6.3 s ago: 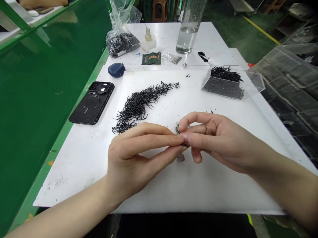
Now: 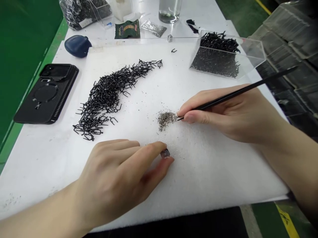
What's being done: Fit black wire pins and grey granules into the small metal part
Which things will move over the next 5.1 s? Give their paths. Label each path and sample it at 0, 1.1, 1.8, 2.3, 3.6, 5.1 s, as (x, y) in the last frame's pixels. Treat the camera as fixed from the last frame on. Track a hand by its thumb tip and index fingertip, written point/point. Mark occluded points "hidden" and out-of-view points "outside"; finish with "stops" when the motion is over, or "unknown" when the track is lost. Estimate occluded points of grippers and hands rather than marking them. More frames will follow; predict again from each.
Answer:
black tweezers: (236, 93) (214, 125) (208, 135) (229, 96) (216, 123) (206, 134)
right hand: (180, 118)/(179, 116) (177, 146)/(174, 153) (176, 154)/(170, 159) (182, 115)/(182, 117) (180, 138)/(179, 142) (180, 153)/(172, 156)

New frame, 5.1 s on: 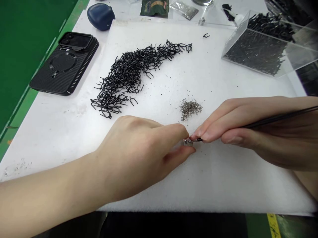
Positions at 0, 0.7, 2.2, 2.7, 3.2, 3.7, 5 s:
black tweezers: (263, 122) (286, 81) (281, 86) (285, 84) (270, 114) (265, 117) (264, 117)
left hand: (184, 146)/(177, 143) (182, 144)/(180, 143) (183, 144)/(179, 142) (186, 142)/(179, 142) (184, 145)/(178, 143) (186, 148)/(181, 143) (176, 154)/(189, 136)
right hand: (211, 144)/(208, 143) (219, 99)/(220, 98) (212, 103)/(215, 103) (213, 101)/(214, 102) (213, 133)/(215, 137) (211, 138)/(212, 136) (207, 139)/(205, 137)

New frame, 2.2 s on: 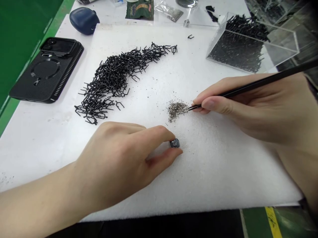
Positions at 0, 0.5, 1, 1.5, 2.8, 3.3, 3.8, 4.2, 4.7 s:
black tweezers: (253, 86) (257, 84) (242, 114) (239, 118) (238, 117) (236, 112) (236, 114) (237, 118) (235, 119)
left hand: (171, 146)/(167, 145) (173, 144)/(167, 144) (172, 148)/(166, 145) (174, 150)/(169, 145) (163, 157)/(175, 139) (172, 148)/(171, 142) (173, 148)/(160, 155) (171, 148)/(158, 156) (172, 148)/(162, 149)
right hand: (196, 104)/(198, 105) (197, 103)/(197, 103) (197, 135)/(195, 139) (196, 139)/(193, 138) (192, 140)/(188, 140) (194, 132)/(193, 135) (195, 137)/(192, 137) (195, 140)/(192, 142) (191, 139)/(189, 140)

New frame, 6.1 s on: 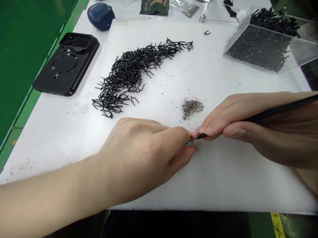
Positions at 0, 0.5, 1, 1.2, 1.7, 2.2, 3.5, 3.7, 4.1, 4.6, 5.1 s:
small silver metal part: (189, 142) (189, 142) (189, 142) (189, 142) (188, 141) (186, 140) (184, 114) (183, 100) (187, 104) (188, 91) (191, 94)
black tweezers: (262, 116) (264, 115) (266, 115) (267, 114) hidden (245, 120) (251, 120) stops
black wire pin: hidden hidden hidden hidden hidden hidden (249, 51) (225, 65) (226, 64) (211, 78) (219, 91)
left hand: (184, 143)/(177, 146) (183, 144)/(178, 144) (183, 145)/(177, 145) (184, 144)/(178, 144) (185, 146)/(181, 142) (184, 143)/(181, 138) (197, 131)/(192, 116) (197, 114)/(200, 92) (198, 119)/(194, 91) (200, 110)/(199, 81) (200, 108)/(202, 83)
right hand: (209, 137)/(211, 137) (211, 137)/(210, 139) (211, 139)/(209, 138) (210, 137)/(210, 137) (237, 115)/(225, 114) (247, 106)/(225, 107) unknown

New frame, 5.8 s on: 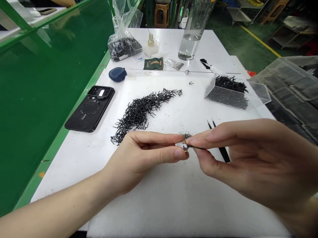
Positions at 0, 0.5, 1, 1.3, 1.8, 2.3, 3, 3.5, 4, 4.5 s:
small silver metal part: (183, 146) (183, 152) (183, 151) (182, 149) (183, 148) (184, 159) (184, 172) stops
black wire pin: (195, 147) (196, 154) (195, 155) (195, 152) (199, 151) (216, 128) (208, 132) (203, 135) (203, 131) (254, 70)
left hand: (187, 155)/(186, 142) (192, 163)/(184, 148) (191, 160)/(184, 147) (192, 159)/(184, 146) (193, 157)/(185, 143) (198, 178)/(205, 176) (190, 184)/(223, 144) (177, 176)/(214, 143) (169, 164)/(196, 136) (179, 173)/(202, 170)
right hand: (193, 150)/(203, 142) (200, 154)/(209, 160) (198, 153)/(202, 161) (193, 153)/(201, 154) (192, 153)/(208, 149) (205, 131)/(234, 122) (203, 138)/(228, 124) (200, 141)/(223, 134) (208, 144)/(233, 133) (254, 74)/(256, 71)

